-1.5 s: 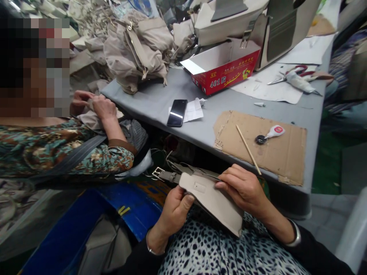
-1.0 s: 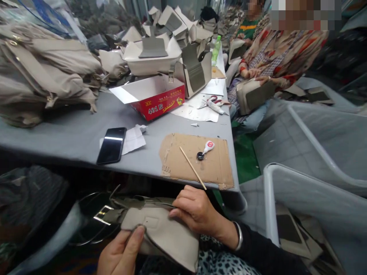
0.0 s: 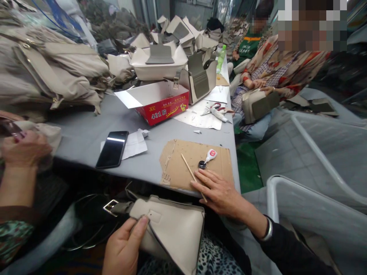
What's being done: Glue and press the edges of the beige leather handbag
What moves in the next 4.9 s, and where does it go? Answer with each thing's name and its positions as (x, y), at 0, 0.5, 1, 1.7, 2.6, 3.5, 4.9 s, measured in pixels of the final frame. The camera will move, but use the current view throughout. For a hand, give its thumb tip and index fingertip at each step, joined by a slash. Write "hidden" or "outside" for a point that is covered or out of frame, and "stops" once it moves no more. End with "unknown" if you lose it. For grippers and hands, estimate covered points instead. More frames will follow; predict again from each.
beige leather handbag: (171, 231) (177, 229) (178, 230) (185, 234) (181, 243) (179, 246) (174, 238)
thin wooden stick: (194, 177) (232, 180) (226, 177) (240, 177) (196, 209) (195, 218) (227, 178)
left hand: (149, 219)/(148, 226) (156, 216)/(155, 226) (155, 217)/(156, 227) (163, 215)/(165, 225) (152, 230)/(158, 228) (149, 227)/(151, 238) (165, 205)/(160, 211)
right hand: (204, 200)/(193, 184) (236, 188)/(232, 182) (227, 180)/(222, 177) (229, 175)/(226, 173) (194, 212)/(189, 213) (194, 223)/(189, 229) (222, 176)/(217, 174)

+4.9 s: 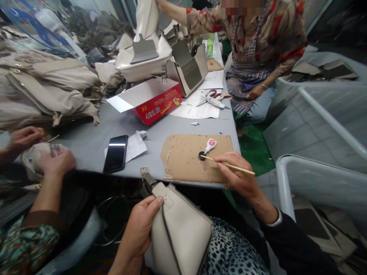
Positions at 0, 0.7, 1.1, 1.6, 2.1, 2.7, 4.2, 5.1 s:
beige leather handbag: (180, 228) (182, 233) (183, 234) (183, 235) (183, 236) (180, 239) (173, 252) outside
thin wooden stick: (228, 165) (226, 178) (213, 185) (212, 185) (210, 184) (204, 194) (191, 166) (191, 166)
left hand: (167, 199)/(165, 205) (168, 199)/(166, 208) (170, 199)/(170, 206) (170, 199)/(169, 207) (170, 200)/(169, 207) (167, 203)/(166, 211) (158, 214)/(164, 211) (144, 242)/(157, 227)
right hand: (221, 163)/(216, 163) (218, 177)/(215, 178) (207, 187)/(202, 188) (206, 187)/(201, 187) (206, 186)/(202, 186) (201, 195)/(197, 196) (179, 193)/(164, 190) (152, 233)/(158, 224)

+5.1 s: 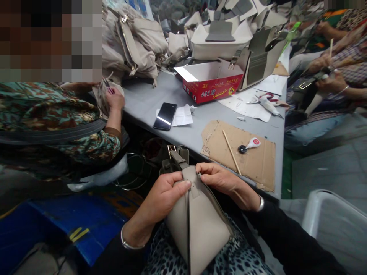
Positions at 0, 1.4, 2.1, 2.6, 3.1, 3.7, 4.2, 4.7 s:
beige leather handbag: (196, 218) (205, 215) (211, 209) (209, 208) (206, 210) (206, 207) (207, 208) (207, 210)
left hand: (194, 183)/(198, 181) (199, 178)/(200, 176) (203, 173)/(203, 171) (203, 173)/(204, 172) (202, 175)/(206, 175) (204, 174)/(209, 176) (207, 175)/(207, 182) (206, 175)/(206, 182)
right hand: (200, 181)/(197, 180) (201, 178)/(205, 182) (205, 171)/(210, 179) (203, 172)/(209, 180) (202, 175)/(210, 182) (203, 175)/(211, 182) stops

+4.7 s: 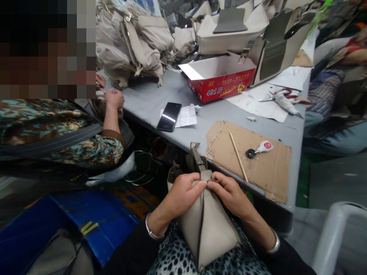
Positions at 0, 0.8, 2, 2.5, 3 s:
left hand: (207, 182)/(208, 189) (208, 181)/(211, 181) (207, 187)/(206, 189) stops

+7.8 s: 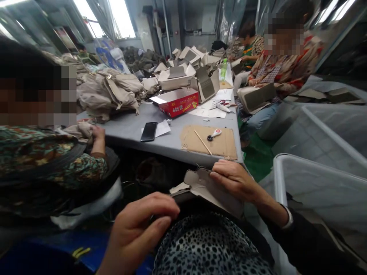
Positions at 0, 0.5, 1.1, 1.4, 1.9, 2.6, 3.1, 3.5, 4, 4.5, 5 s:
beige leather handbag: (209, 192) (207, 181) (199, 176) (195, 173) (196, 166) (191, 161) (191, 162) (190, 162) (192, 161) (198, 161) (205, 156)
thin wooden stick: (202, 142) (202, 142) (202, 142) (202, 142) (202, 142) (202, 142) (202, 137) (224, 130) (225, 134) (227, 135) (229, 136)
left hand: (173, 206)/(176, 205) (194, 181)/(197, 176) (183, 169)/(185, 172) (182, 166)/(184, 170) (183, 157)/(184, 167) (177, 148)/(175, 159) (176, 150)/(174, 161) (176, 150)/(174, 161) (178, 150)/(176, 159) (183, 149)/(183, 159) (194, 145)/(192, 155)
right hand: (210, 172)/(221, 182) (203, 166)/(211, 175) (193, 161)/(195, 165) (193, 156)/(194, 161) (194, 150)/(194, 154) (207, 156)/(201, 146) (212, 149)/(206, 145) (236, 132)/(235, 130) (235, 136)/(233, 133) (218, 133)/(216, 135) (221, 133)/(220, 138)

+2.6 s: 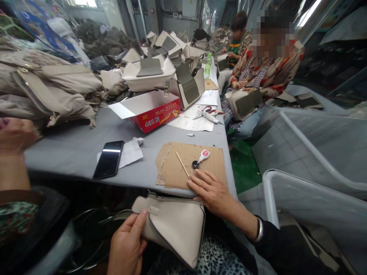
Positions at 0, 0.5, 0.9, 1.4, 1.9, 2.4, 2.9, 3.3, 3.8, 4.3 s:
beige leather handbag: (173, 225) (174, 225) (172, 225) (175, 225) (184, 220) (194, 210) (196, 212) (194, 223) (189, 228) (187, 230)
thin wooden stick: (185, 168) (188, 169) (218, 167) (219, 172) (221, 168) (222, 169) (221, 179) (205, 188) (196, 192) (194, 196)
left hand: (150, 210)/(148, 220) (150, 210)/(148, 222) (149, 211)/(148, 221) (152, 209)/(152, 219) (161, 204)/(162, 215) (177, 193)/(175, 205) (176, 194)/(176, 204) (170, 204)/(171, 211) (163, 211)/(165, 217) (161, 212)/(161, 222)
right hand: (196, 196)/(188, 183) (203, 190)/(194, 185) (235, 176)/(234, 174) (234, 180)/(231, 177) (209, 168)/(207, 169) (213, 168)/(211, 172) (213, 178)/(212, 180) (199, 190)/(198, 192) (189, 196)/(189, 198) (187, 202)/(184, 201)

